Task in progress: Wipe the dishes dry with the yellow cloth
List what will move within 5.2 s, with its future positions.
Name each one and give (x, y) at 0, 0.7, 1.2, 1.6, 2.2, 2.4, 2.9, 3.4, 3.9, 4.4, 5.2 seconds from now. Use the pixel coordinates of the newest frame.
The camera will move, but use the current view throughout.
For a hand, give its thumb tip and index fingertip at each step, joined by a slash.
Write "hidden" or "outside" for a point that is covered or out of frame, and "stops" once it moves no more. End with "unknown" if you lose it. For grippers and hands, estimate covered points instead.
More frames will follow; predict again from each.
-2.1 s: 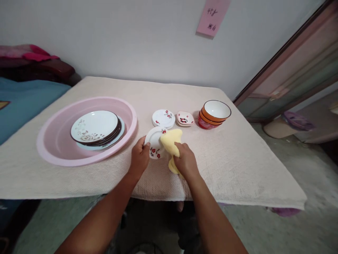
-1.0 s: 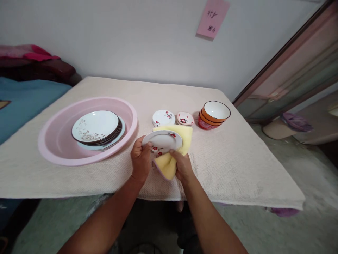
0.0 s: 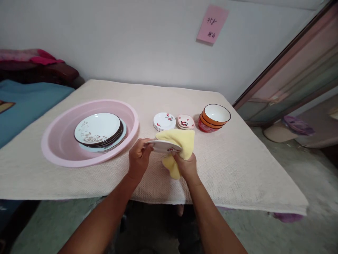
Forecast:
yellow cloth: (180, 143) (178, 147) (176, 145) (183, 145) (186, 154) (185, 154) (189, 158) (190, 160) (189, 160) (186, 159) (176, 158)
small white plate with red flowers: (164, 147) (163, 146) (170, 158) (169, 162) (158, 132) (158, 126) (164, 124) (165, 121) stops
left hand: (153, 144)/(153, 142) (152, 144)/(150, 142) (160, 151)/(158, 151) (161, 154)/(158, 155) (152, 136)/(151, 138) (154, 132)/(152, 134) (160, 129)/(160, 130) (162, 130)/(161, 131) (162, 129)/(161, 130) (158, 140)/(159, 144) (79, 134)/(68, 138)
right hand: (172, 152)/(174, 147) (172, 154)/(173, 146) (173, 157)/(170, 151) (176, 159)/(174, 149) (187, 153)/(184, 148) (186, 154)/(183, 150) (190, 157)/(186, 153) (191, 159)/(188, 155) (190, 159)/(187, 155) (184, 158)/(183, 154) (174, 158)/(175, 152)

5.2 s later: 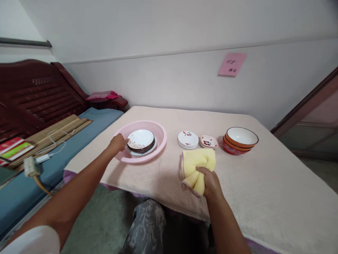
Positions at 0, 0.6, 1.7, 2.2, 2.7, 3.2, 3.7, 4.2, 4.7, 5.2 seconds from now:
yellow cloth: (198, 169) (188, 168) (187, 170) (190, 170) (203, 172) (215, 170) (208, 166) (202, 160) (187, 163) (188, 163)
dark-rimmed white floral plate: (140, 139) (140, 139) (138, 138) (138, 132) (190, 144) (182, 152) (193, 165) (193, 167) (196, 158) (182, 152)
left hand: (131, 141)/(126, 142) (135, 142)/(129, 145) (130, 139)/(128, 140) (131, 135)/(130, 133) (182, 151)/(178, 142) (178, 158)/(176, 149) (188, 170)/(190, 157) (193, 172)/(194, 158) (189, 166)/(187, 161) (177, 159)/(178, 154)
right hand: (196, 168)/(196, 164) (189, 169)/(188, 165) (187, 172)/(187, 168) (190, 169)/(191, 166) (204, 166)/(204, 164) (217, 164)/(216, 162) (207, 162)/(207, 160) (198, 160)/(198, 157) (192, 173)/(185, 163) (191, 175)/(187, 164)

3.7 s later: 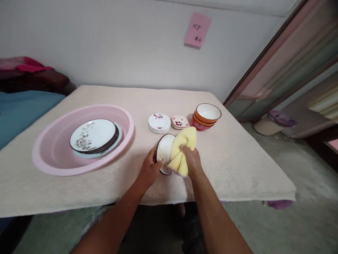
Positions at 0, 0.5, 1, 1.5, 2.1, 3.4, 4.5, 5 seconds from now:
yellow cloth: (182, 150) (176, 146) (161, 154) (161, 152) (165, 148) (175, 138) (166, 147) (163, 154)
dark-rimmed white floral plate: (168, 154) (167, 156) (169, 145) (154, 142) (155, 146) (169, 156) (163, 148) (155, 144)
left hand: (163, 161)/(163, 145) (169, 162)/(168, 146) (163, 157)/(160, 151) (148, 152)/(149, 144) (148, 155)/(150, 146) (163, 164)/(166, 150) (158, 155)/(157, 146) (147, 147)/(149, 145)
right hand: (181, 146)/(180, 144) (173, 148)/(172, 143) (167, 164)/(158, 155) (167, 165)/(160, 153) (169, 159)/(166, 148) (174, 150)/(174, 139) (171, 161)/(166, 150) (170, 165)/(163, 159)

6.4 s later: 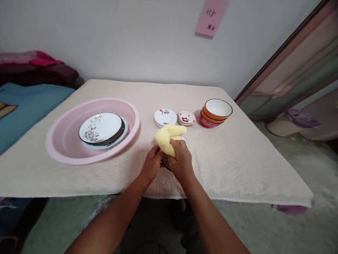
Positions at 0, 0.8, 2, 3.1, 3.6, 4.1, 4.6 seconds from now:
yellow cloth: (167, 138) (166, 148) (178, 143) (181, 158) (183, 144) (183, 144) (186, 152)
dark-rimmed white floral plate: (173, 150) (162, 138) (162, 143) (168, 146) (166, 146) (166, 147) (176, 144)
left hand: (166, 149)/(168, 145) (154, 147)/(154, 143) (153, 143)/(156, 138) (153, 147)/(154, 140) (155, 148)/(155, 141) (151, 146)/(151, 142) (157, 146)/(156, 139)
right hand: (170, 152)/(168, 140) (175, 161)/(168, 154) (184, 153)/(178, 149) (178, 150)/(176, 145) (181, 151)/(181, 147) (179, 151)/(179, 145) (184, 150)/(185, 144)

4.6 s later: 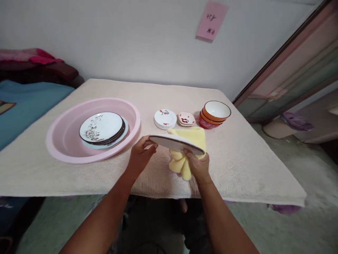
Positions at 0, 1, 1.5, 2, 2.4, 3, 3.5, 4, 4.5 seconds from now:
yellow cloth: (186, 152) (180, 184) (187, 139) (183, 169) (175, 177) (183, 165) (195, 167) (218, 168) (217, 193)
dark-rimmed white floral plate: (177, 144) (183, 153) (185, 168) (170, 141) (171, 146) (169, 144) (180, 146) (186, 147) (203, 147)
left hand: (158, 145)/(157, 139) (164, 154)/(164, 153) (169, 157)/(168, 159) (155, 141)/(155, 141) (158, 144)/(157, 145) (160, 148)/(158, 148) (168, 149)/(166, 148) (176, 149)/(174, 150) (193, 150)/(189, 152)
right hand: (184, 150)/(185, 144) (188, 152)/(180, 151) (192, 146)/(186, 144) (196, 145)/(181, 142) (181, 151)/(173, 146) (183, 145)/(183, 143) (195, 147)/(194, 144) (225, 153)/(216, 152) (212, 179)/(203, 175)

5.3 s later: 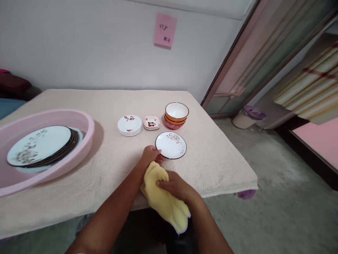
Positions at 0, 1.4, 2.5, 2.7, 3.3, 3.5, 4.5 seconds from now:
yellow cloth: (164, 198) (134, 177) (124, 176) (124, 176) (124, 176) (129, 171) (128, 155)
dark-rimmed white floral plate: (39, 145) (39, 145) (38, 147) (37, 147) (13, 146) (6, 138) (111, 160)
left hand: (163, 150)/(160, 152) (111, 162)/(110, 170) (26, 158)/(12, 163) (26, 157)/(15, 162) outside outside (103, 168)/(106, 157)
right hand: (158, 184)/(155, 182) (132, 159)/(128, 161) (124, 160)/(125, 157) (124, 160)/(125, 156) (124, 160)/(125, 156) (130, 156)/(131, 152) (126, 174)/(125, 162)

